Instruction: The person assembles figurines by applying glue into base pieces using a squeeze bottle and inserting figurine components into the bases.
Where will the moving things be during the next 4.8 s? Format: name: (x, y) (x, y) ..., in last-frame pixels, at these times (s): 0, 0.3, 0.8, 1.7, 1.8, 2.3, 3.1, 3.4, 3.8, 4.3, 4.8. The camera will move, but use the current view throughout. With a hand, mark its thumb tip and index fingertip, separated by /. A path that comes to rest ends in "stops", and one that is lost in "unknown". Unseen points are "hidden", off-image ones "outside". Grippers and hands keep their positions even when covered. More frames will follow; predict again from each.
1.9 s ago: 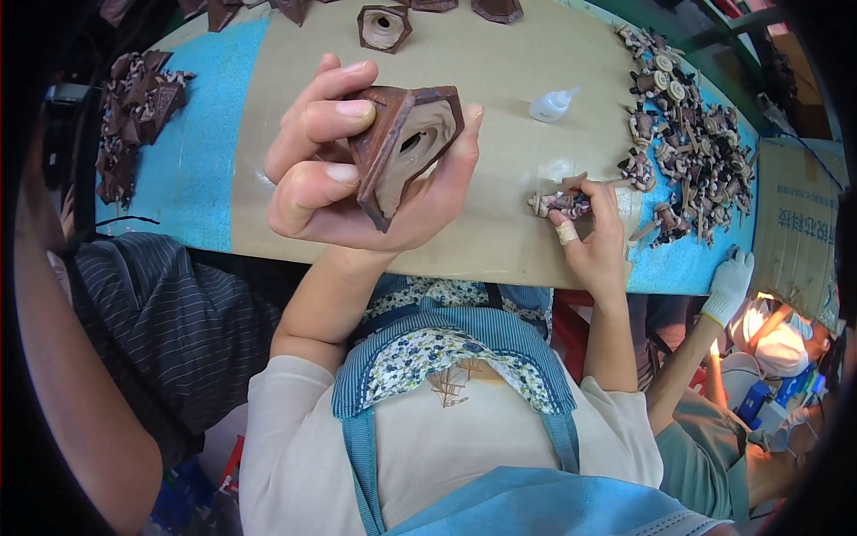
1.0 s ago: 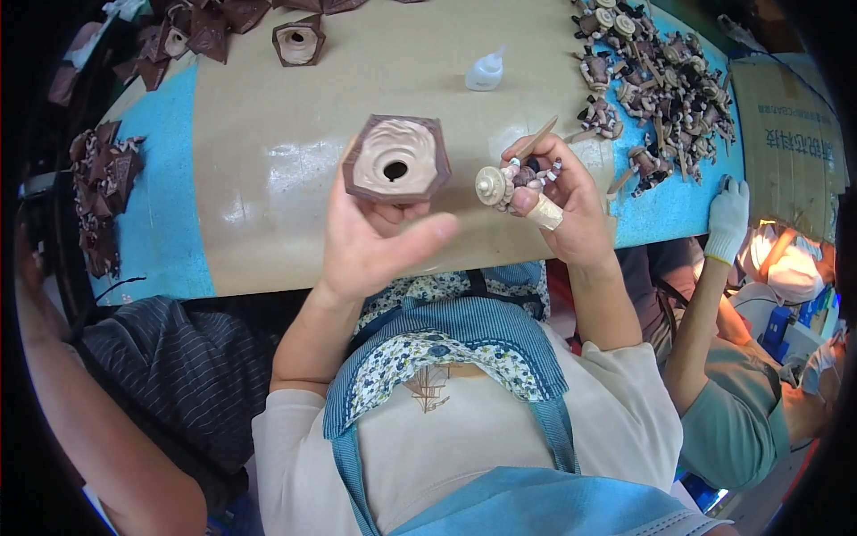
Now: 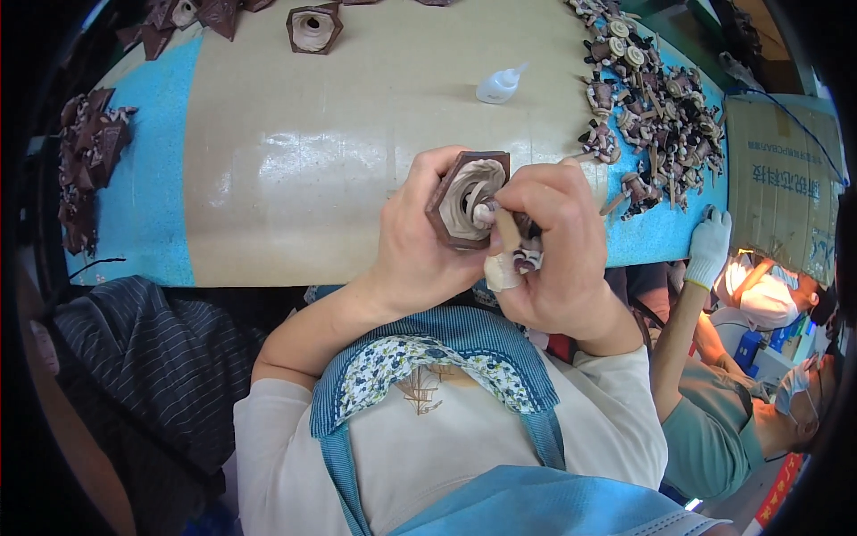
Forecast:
small glue squeeze bottle: (498, 86) (498, 86) (498, 86) (498, 86) (498, 86) (571, 114) (570, 239) (570, 239) (576, 168) (497, 80) (497, 80)
brown hexagonal base: (469, 198) (470, 207) (466, 215) (169, 82) (150, 61) stops
figurine with sword: (509, 230) (503, 241) (501, 207) (170, 94) (146, 90) stops
brown hexagonal base: (313, 28) (313, 28) (313, 28) (313, 28) (313, 28) (427, 165) (466, 220) (466, 220) (440, 209) (401, 152) (429, 170)
left hand: (514, 230)/(472, 154) (502, 227)/(473, 169) (506, 253)/(481, 174) (229, 75)/(236, 57) (282, 43)/(264, 17) (423, 160)/(413, 134) (511, 271)/(485, 187) (510, 272)/(484, 188) (482, 253)/(447, 175) (420, 197)/(357, 113) (486, 182)/(393, 148)
right hand: (496, 244)/(505, 196) (485, 255)/(496, 222) (512, 240)/(500, 187) (508, 115)/(542, 60) (488, 106)/(509, 59) (561, 119)/(565, 85) (560, 256)/(570, 224) (561, 258)/(571, 225) (559, 187)/(571, 139) (560, 123)/(562, 79) (595, 164)/(596, 131)

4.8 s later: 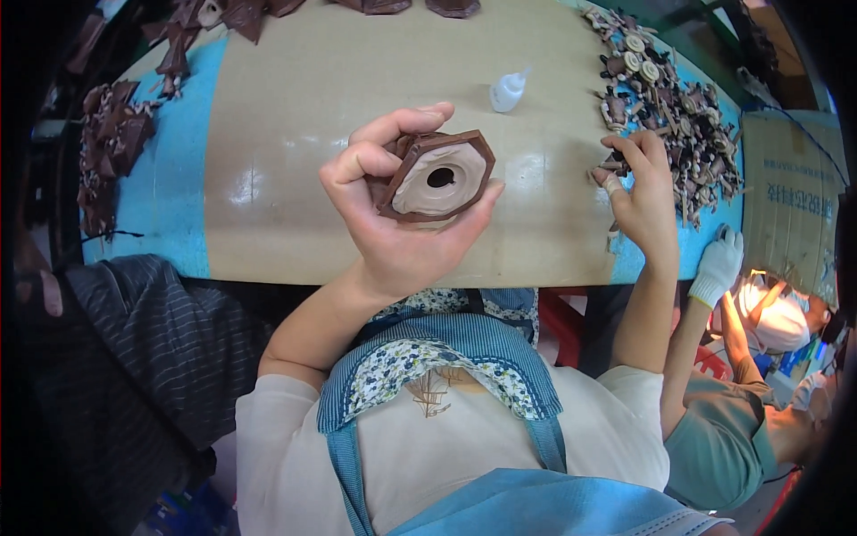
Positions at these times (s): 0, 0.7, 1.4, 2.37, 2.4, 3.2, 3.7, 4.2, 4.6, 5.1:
small glue squeeze bottle: (506, 91) (506, 91) (506, 91) (506, 91) (506, 91) (506, 91) (506, 91) (506, 91) (571, 110) (560, 235)
brown hexagonal base: (437, 177) (412, 168) (447, 209) (481, 237) (482, 237) (487, 238) (448, 216) (277, 179) (168, 164) (168, 164)
figurine with sword: (616, 166) (542, 177) (535, 225) (534, 246) (531, 248) (518, 214) (487, 203) (354, 163) (258, 142) (178, 130)
brown hexagonal base: hidden hidden hidden hidden hidden hidden outside outside (398, 90) (458, 225)
left hand: (494, 191)/(401, 155) (481, 183)/(376, 156) (505, 251)/(468, 192) (505, 280)/(498, 198) (508, 281)/(502, 199) (506, 300)/(535, 212) (471, 259)/(463, 189) outside (386, 83)/(386, 78) (488, 284)/(476, 193)
right hand: (608, 178)/(609, 145) (599, 181)/(599, 159) (505, 244)/(527, 207) (518, 263)/(534, 227) (518, 263)/(531, 229) (518, 246)/(499, 183) (500, 234)/(513, 177) (509, 124)/(526, 78) (561, 115)/(555, 85) (555, 256)/(561, 215)

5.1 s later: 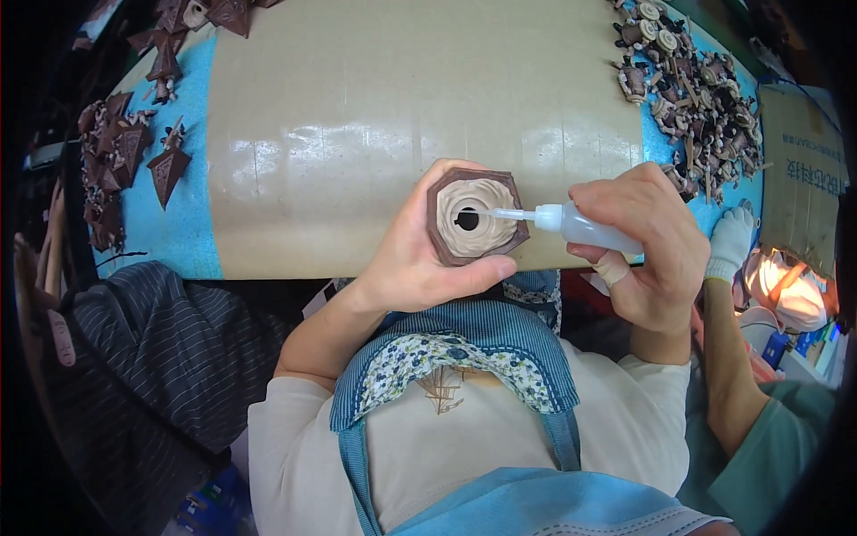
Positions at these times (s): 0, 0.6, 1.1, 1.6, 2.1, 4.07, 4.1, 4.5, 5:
small glue squeeze bottle: (587, 225) (572, 239) (589, 93) (525, 56) (525, 56) (525, 56) (525, 56) (525, 56) (584, 74)
brown hexagonal base: (475, 214) (476, 219) (440, 189) (426, 142) (412, 149) (483, 220) (480, 216) (189, 78) (197, 51)
figurine with sword: hidden hidden hidden (631, 76) (642, 94) (494, 212) (492, 208) (187, 111) (168, 85)
brown hexagonal base: outside outside outside outside outside outside outside outside (408, 75)
left hand: (509, 274)/(493, 177) (513, 279)/(500, 186) (471, 237)/(436, 152) (466, 184)/(402, 93) (486, 149)/(368, 126) (503, 266)/(514, 191) (489, 268)/(513, 197) (391, 49)/(351, 7) (434, 85)/(379, 60)
right hand: (580, 244)/(587, 201) (572, 256)/(578, 218) (566, 116)/(566, 74) (637, 79)/(628, 41) (632, 101)/(648, 84) (546, 193)/(495, 165) (543, 190)/(486, 176) (553, 90)/(565, 35) (571, 79)/(565, 51)

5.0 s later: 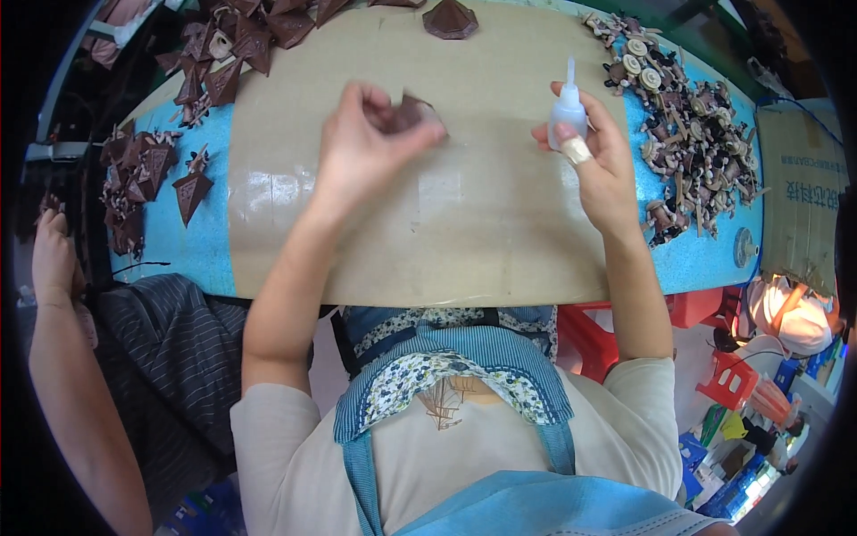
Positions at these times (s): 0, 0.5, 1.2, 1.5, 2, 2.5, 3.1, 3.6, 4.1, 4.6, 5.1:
small glue squeeze bottle: (568, 118) (550, 234) (537, 265) (570, 225) (527, 113) stops
brown hexagonal base: (412, 121) (436, 227) (458, 247) (447, 242) (419, 188) (417, 190) (410, 191) (430, 207) (459, 216) (489, 229) (491, 241)
figurine with sword: hidden hidden hidden hidden hidden (638, 215) (536, 191) (519, 219) (563, 219) (505, 259) (496, 278)
left hand: (434, 131)/(387, 105) (452, 273)/(432, 186) (487, 301)/(472, 211) (483, 290)/(460, 213) (446, 227)/(401, 147) (472, 191)/(374, 176) (470, 212)/(365, 163) (499, 239)/(466, 183) (506, 261)/(477, 192) (526, 265)/(483, 195) (516, 256)/(488, 209)
right hand: (557, 123)/(554, 96) (540, 255)/(553, 210) (541, 285)/(544, 250) (558, 241)/(575, 199) (561, 149)/(575, 111) (624, 211)/(648, 197) (560, 192)/(532, 141) (569, 235)/(518, 169) (545, 226)/(560, 190) (507, 286)/(497, 248) (491, 306)/(496, 283)

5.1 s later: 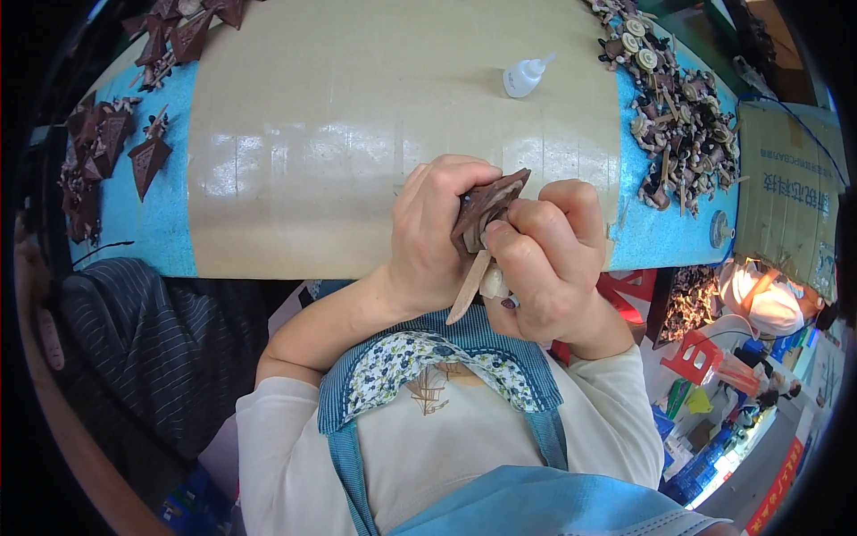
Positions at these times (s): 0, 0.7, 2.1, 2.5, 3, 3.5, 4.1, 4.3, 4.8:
small glue squeeze bottle: (524, 76) (524, 76) (524, 76) (524, 76) (524, 76) (524, 76) (524, 76) (521, 75) (605, 133)
brown hexagonal base: (486, 210) (492, 211) (471, 197) (455, 214) (460, 245) (477, 245) (201, 112) (166, 94) (166, 94)
figurine with sword: (498, 251) (510, 251) (518, 193) (485, 189) (487, 234) (504, 222) (168, 118) (162, 127) (162, 127)
brown hexagonal base: outside outside outside outside outside outside outside outside (436, 56)
left hand: (512, 227)/(487, 175) (509, 222)/(495, 175) (511, 223)/(483, 161) (489, 272)/(495, 172) (496, 295)/(501, 215) (503, 301)/(522, 218) (194, 139)/(266, 71) (439, 48)/outside (425, 13)/(426, 17)
right hand: (491, 281)/(501, 256) (507, 246)/(516, 223) (500, 205)/(524, 166) (513, 209)/(476, 151) (489, 242)/(490, 225) (515, 235)/(510, 193) (549, 116)/(575, 65) (508, 93)/(517, 56) (595, 135)/(598, 100)

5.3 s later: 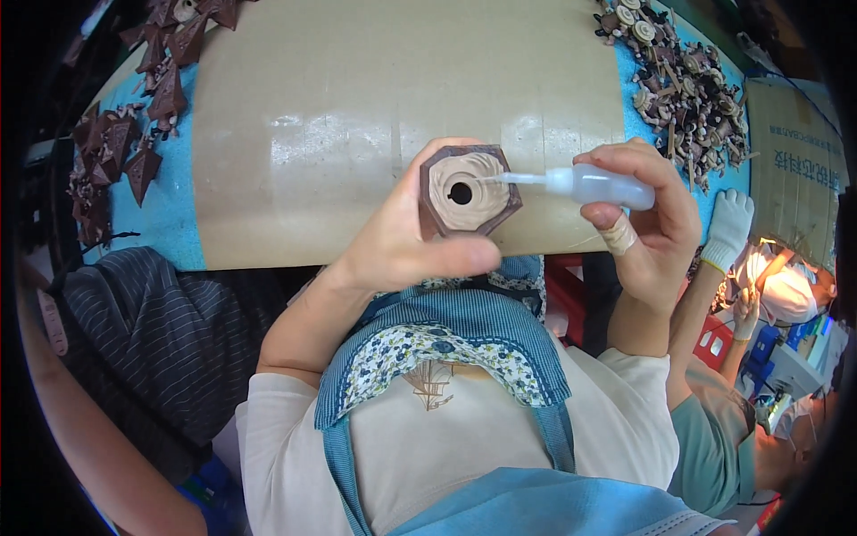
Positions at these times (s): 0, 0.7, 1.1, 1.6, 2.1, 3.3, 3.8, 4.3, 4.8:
small glue squeeze bottle: (599, 186) (579, 218) (591, 210) (528, 71) (573, 146) (426, 76) (373, 100) stops
brown hexagonal base: (469, 190) (477, 202) (473, 202) (437, 170) (427, 140) (281, 147) (230, 159) (214, 173) (431, 199)
figurine with sword: hidden hidden hidden hidden hidden (407, 45) (407, 45) (433, 23) (577, 185)
left hand: (470, 195)/(485, 148) (516, 261)/(501, 175) (513, 258)/(493, 177) (460, 213)/(431, 135) (463, 193)/(425, 109) (359, 158)/(259, 120) (316, 132)/(202, 149) (317, 125)/(185, 168) (495, 266)/(456, 169)
right hand: (577, 217)/(599, 161) (564, 242)/(582, 199) (564, 236)/(590, 195) (514, 85)/(516, 42) (560, 178)/(568, 126) (436, 106)/(423, 68) (418, 92)/(379, 59) (417, 37)/(425, 13) (598, 205)/(560, 146)

